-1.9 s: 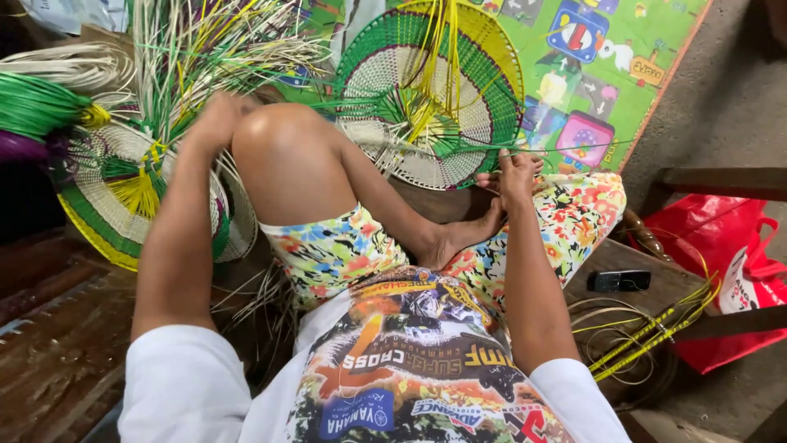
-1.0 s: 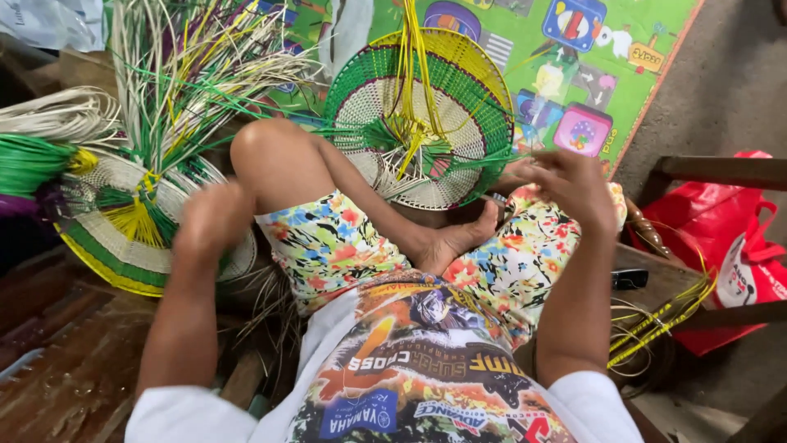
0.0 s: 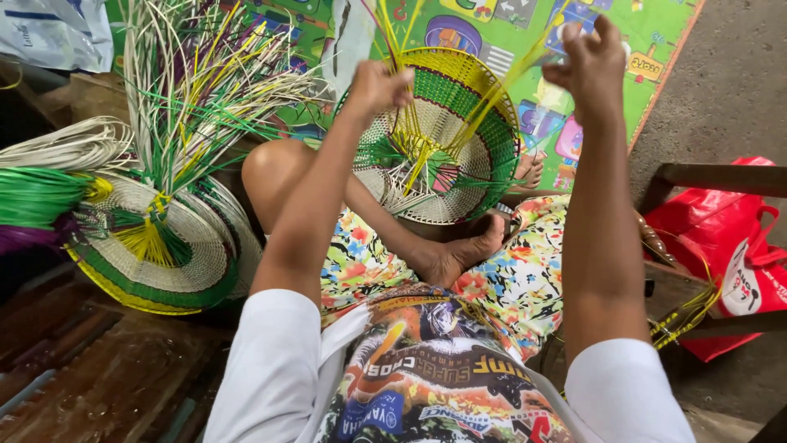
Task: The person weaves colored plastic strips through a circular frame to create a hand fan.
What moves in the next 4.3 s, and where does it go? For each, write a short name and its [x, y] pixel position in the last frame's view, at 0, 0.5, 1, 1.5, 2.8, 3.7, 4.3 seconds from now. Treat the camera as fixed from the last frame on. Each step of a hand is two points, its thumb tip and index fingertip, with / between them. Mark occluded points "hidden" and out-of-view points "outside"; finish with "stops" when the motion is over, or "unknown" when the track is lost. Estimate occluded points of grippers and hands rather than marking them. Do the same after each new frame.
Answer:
round green, yellow and white woven fan with loose strips: [428, 137] [423, 132] [420, 133] [422, 130] [430, 121] [426, 116] [417, 106]
left hand: [409, 74]/[404, 79] outside [420, 74]/outside [342, 98]/[333, 113] [382, 146]/[373, 144] [404, 195]/[400, 186] [265, 164]/[257, 167]
right hand: [567, 21]/[600, 16] [414, 153]/[415, 158] [409, 106]/[406, 111] [432, 77]/[434, 86] [382, 149]/[376, 151] [421, 275]/[427, 274] [512, 93]/[505, 106]

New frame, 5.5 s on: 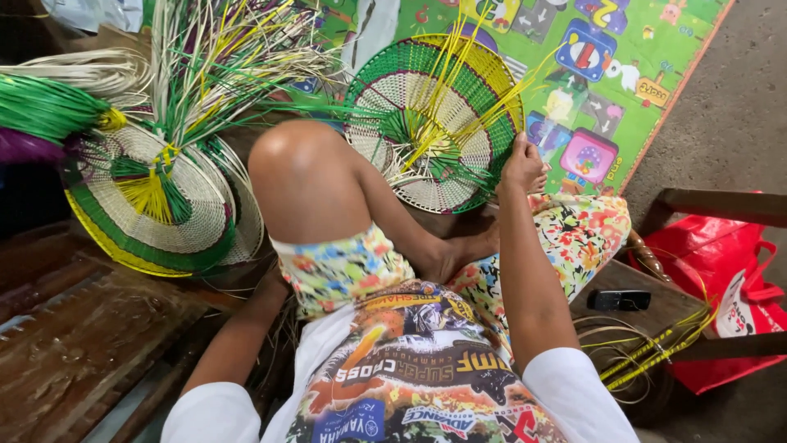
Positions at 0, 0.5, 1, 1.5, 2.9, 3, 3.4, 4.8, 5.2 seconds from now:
round green, yellow and white woven fan with loose strips: [433, 124] [437, 140] [440, 146] [440, 141] [422, 120] stops
left hand: [306, 253]/[308, 269] [274, 216]/[264, 220] [458, 127]/[453, 136] [423, 162]/[404, 153] [410, 185]/[422, 201] [423, 224]/[434, 238] [418, 288]/[413, 290] [313, 310]/[306, 312] [255, 311]/[230, 292]
right hand: [520, 131]/[516, 140] [524, 150]/[547, 150] [446, 186]/[431, 192] [426, 190]/[422, 212] [523, 174]/[554, 158] [485, 174]/[486, 171] [418, 140]/[404, 147] [422, 172]/[412, 175] [426, 169]/[424, 180]

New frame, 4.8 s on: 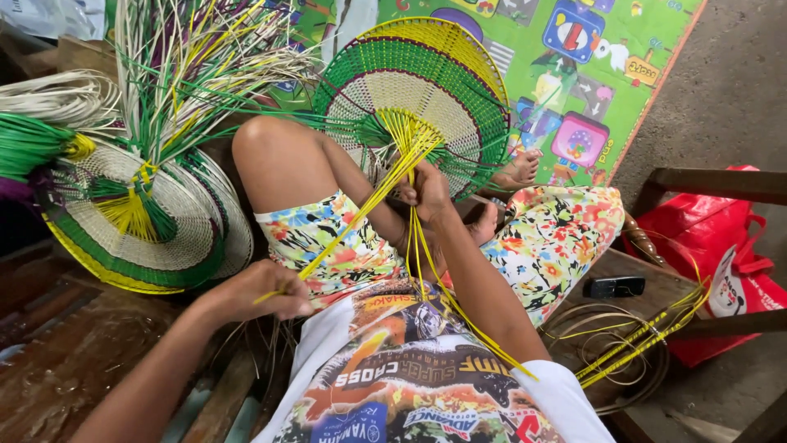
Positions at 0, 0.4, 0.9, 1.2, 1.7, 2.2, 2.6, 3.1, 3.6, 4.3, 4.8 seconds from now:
left hand: [308, 308]/[301, 311] [247, 314]/[220, 296] [372, 177]/[380, 182] [433, 143]/[428, 145] [419, 142]/[410, 145] [465, 83]/[428, 88] [381, 37]/[368, 61] [429, 158]/[432, 158] [429, 157]/[427, 158] [432, 148]/[431, 144] [482, 126]/[465, 133]
right hand: [412, 158]/[401, 162] [416, 155]/[414, 167] [401, 166]/[400, 178] [400, 171]/[397, 175] [401, 179]/[395, 178] [396, 178]/[395, 186] [394, 177]/[393, 187] [398, 185]/[392, 185] [398, 189]/[388, 188] [396, 188]/[387, 190] [392, 183]/[389, 198]

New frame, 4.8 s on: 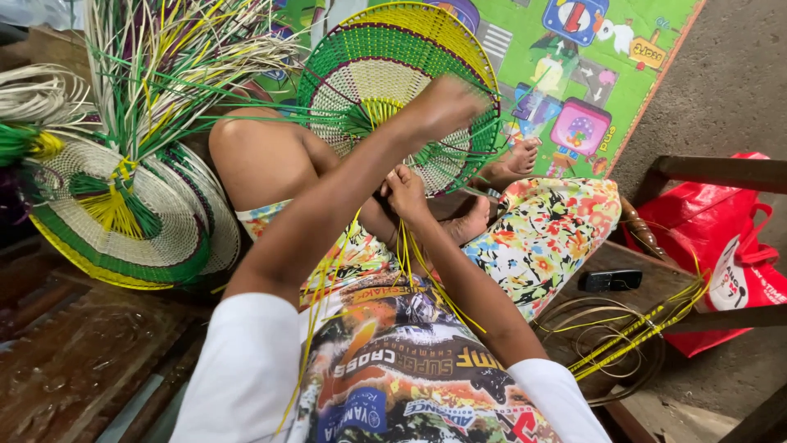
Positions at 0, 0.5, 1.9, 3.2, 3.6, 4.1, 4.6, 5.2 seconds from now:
round green, yellow and white woven fan with loose strips: [400, 100] [399, 99] [398, 102] [395, 111] [392, 110] [390, 115] [392, 120] [393, 124]
left hand: [479, 111]/[461, 118] [419, 107]/[415, 117] [410, 134]/[405, 133] [415, 152]/[415, 152] [421, 158]/[416, 154] [414, 160]/[415, 144] [405, 176]/[416, 156] [408, 173]/[406, 161]
right hand: [390, 171]/[386, 186] [388, 167]/[383, 175] [471, 130]/[474, 142] [499, 141]/[498, 150] [498, 142]/[498, 148] [534, 164]/[521, 148] [477, 169]/[479, 149] [475, 186]/[488, 173]

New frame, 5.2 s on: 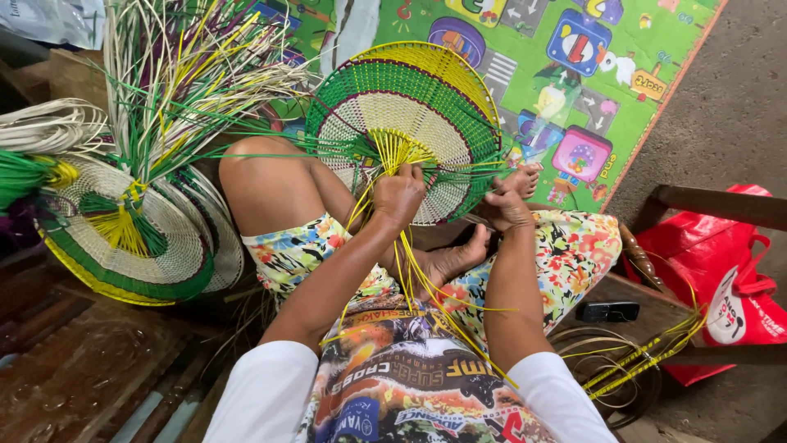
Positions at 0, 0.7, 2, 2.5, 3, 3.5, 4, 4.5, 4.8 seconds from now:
round green, yellow and white woven fan with loose strips: [403, 133] [405, 132] [408, 128] [417, 126] [424, 122] [434, 121] stops
left hand: [416, 182]/[415, 169] [416, 181]/[420, 160] [417, 168]/[419, 172] [416, 159]/[408, 147] [435, 148]/[427, 157] [439, 153]/[439, 165] [426, 164]/[415, 167] [427, 153]/[412, 166] [413, 159]/[399, 172]
right hand: [482, 197]/[496, 185] [537, 168]/[542, 168] [551, 149]/[555, 151] [641, 212]/[651, 200] [480, 207]/[476, 197] [423, 186]/[432, 179] [424, 170]/[427, 173] [430, 141]/[425, 144] [423, 164]/[420, 177]

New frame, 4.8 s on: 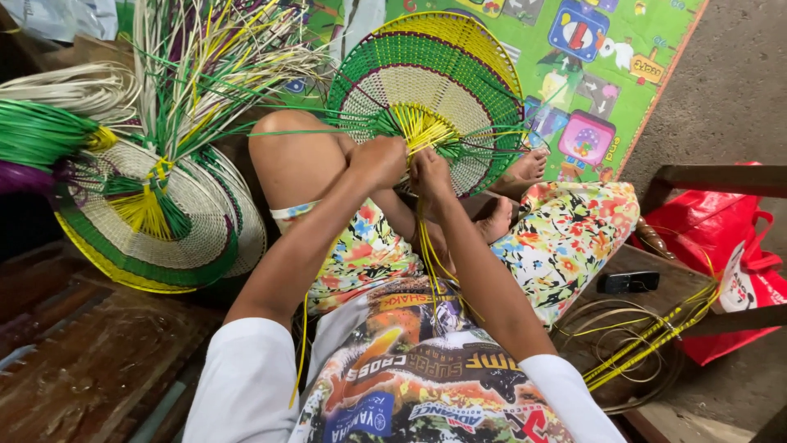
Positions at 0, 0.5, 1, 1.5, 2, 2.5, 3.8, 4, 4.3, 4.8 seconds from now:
round green, yellow and white woven fan with loose strips: [425, 106] [422, 103] [422, 107] [420, 107] [413, 106] [411, 104] [410, 106] [408, 107] [411, 107] [421, 102]
left hand: [406, 149]/[393, 162] [395, 155]/[394, 161] [413, 152]/[401, 152] [450, 133]/[452, 133] [311, 270]/[308, 270] [418, 226]/[415, 225] [406, 173]/[400, 176] [356, 197]/[347, 197] [349, 216]/[338, 210] [442, 150]/[421, 145]
right hand: [415, 154]/[413, 166] [408, 149]/[411, 154] [407, 153]/[413, 158] [406, 159]/[409, 160] [407, 143]/[398, 148] [401, 143]/[401, 152] [406, 142]/[408, 153] [420, 140]/[405, 152] [410, 149]/[410, 161] [420, 158]/[417, 165]

